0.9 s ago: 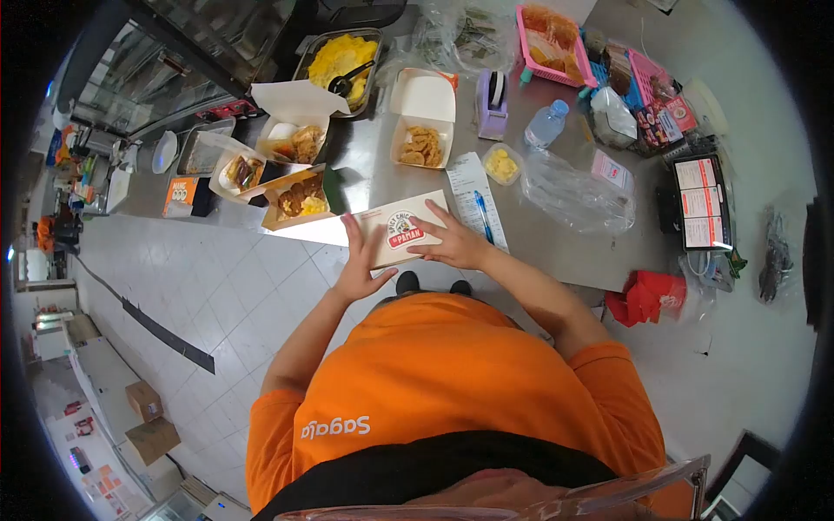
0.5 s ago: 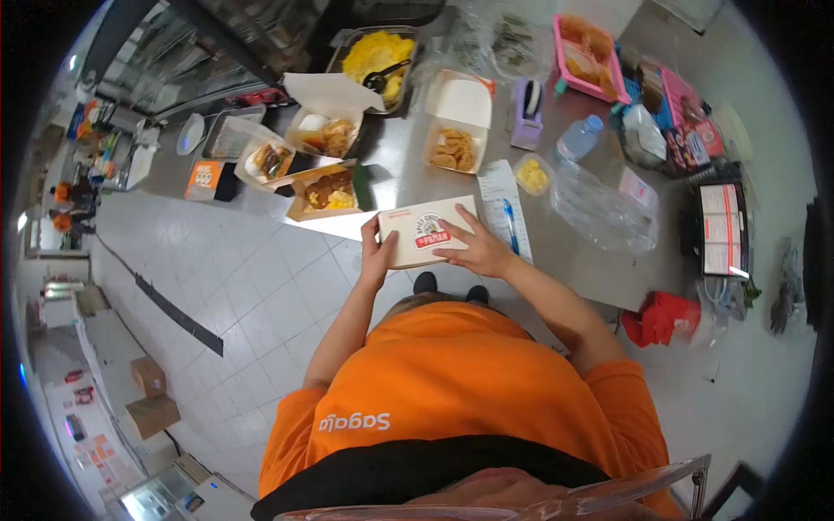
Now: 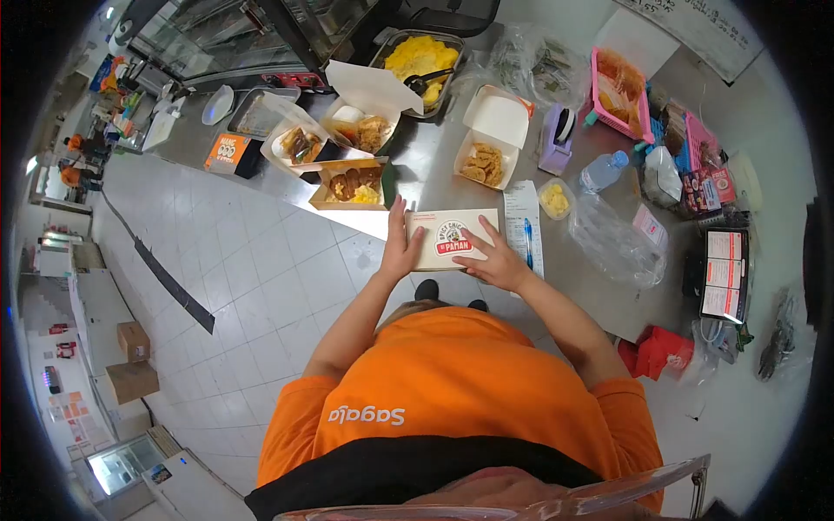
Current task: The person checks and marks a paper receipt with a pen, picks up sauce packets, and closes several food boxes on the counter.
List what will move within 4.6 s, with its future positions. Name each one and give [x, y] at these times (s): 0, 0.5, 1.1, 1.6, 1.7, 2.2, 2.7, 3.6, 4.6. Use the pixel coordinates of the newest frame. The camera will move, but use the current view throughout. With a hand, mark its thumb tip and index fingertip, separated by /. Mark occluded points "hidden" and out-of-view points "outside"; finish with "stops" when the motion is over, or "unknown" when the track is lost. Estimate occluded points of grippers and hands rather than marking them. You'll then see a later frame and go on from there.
cream food box with red logo: [452, 240] [463, 224] [464, 226] [467, 221] [470, 220] [555, 285] [637, 302] stops
red fried chicken box: [364, 120] [364, 120] [364, 120] [364, 120] [364, 120] [364, 120] [364, 120] [365, 127] [450, 217]
left hand: [429, 234]/[408, 204] [458, 260]/[463, 222] [475, 259]/[464, 225] [476, 261]/[471, 228] [481, 262]/[477, 228] [549, 304]/[562, 267] [436, 176]/[434, 158] [302, 190]/[304, 198] [410, 179]/[414, 144]
right hand: [469, 272]/[457, 261] [504, 203]/[506, 193] [558, 161]/[560, 162] [485, 246]/[509, 209] [489, 246]/[518, 209] [573, 299]/[601, 292] [614, 325]/[625, 328] [418, 148]/[423, 146] [506, 242]/[513, 216]

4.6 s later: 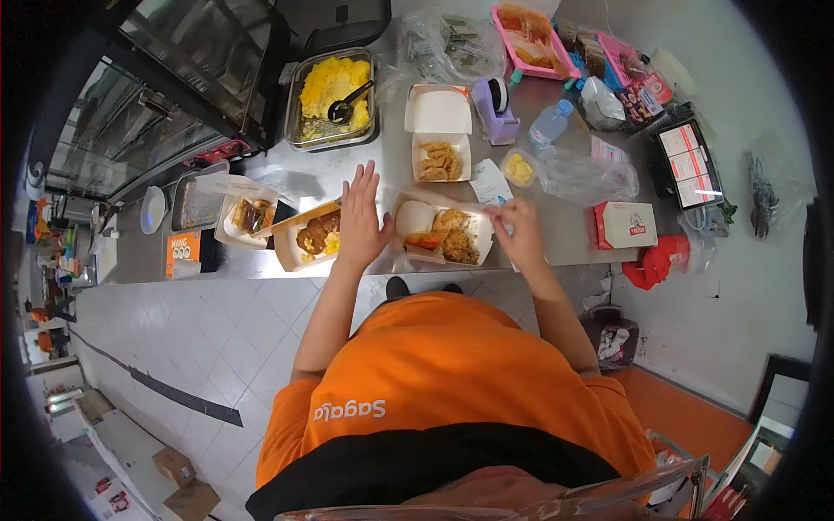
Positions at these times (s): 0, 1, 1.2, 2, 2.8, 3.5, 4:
red fried chicken box: [443, 231] [444, 240] [444, 239] [442, 231] [443, 213] [523, 210] [637, 224]
left hand: [385, 209]/[379, 175] [407, 269]/[402, 224] [418, 263]/[402, 224] [419, 275]/[416, 242] [446, 253]/[440, 218] [515, 254]/[503, 210] [388, 232]/[390, 224]
right hand: [496, 228]/[493, 202] [468, 273]/[484, 220] [468, 278]/[476, 217] [464, 258]/[444, 246] [515, 132]/[515, 133] [523, 231]/[547, 208] [647, 238]/[643, 235]

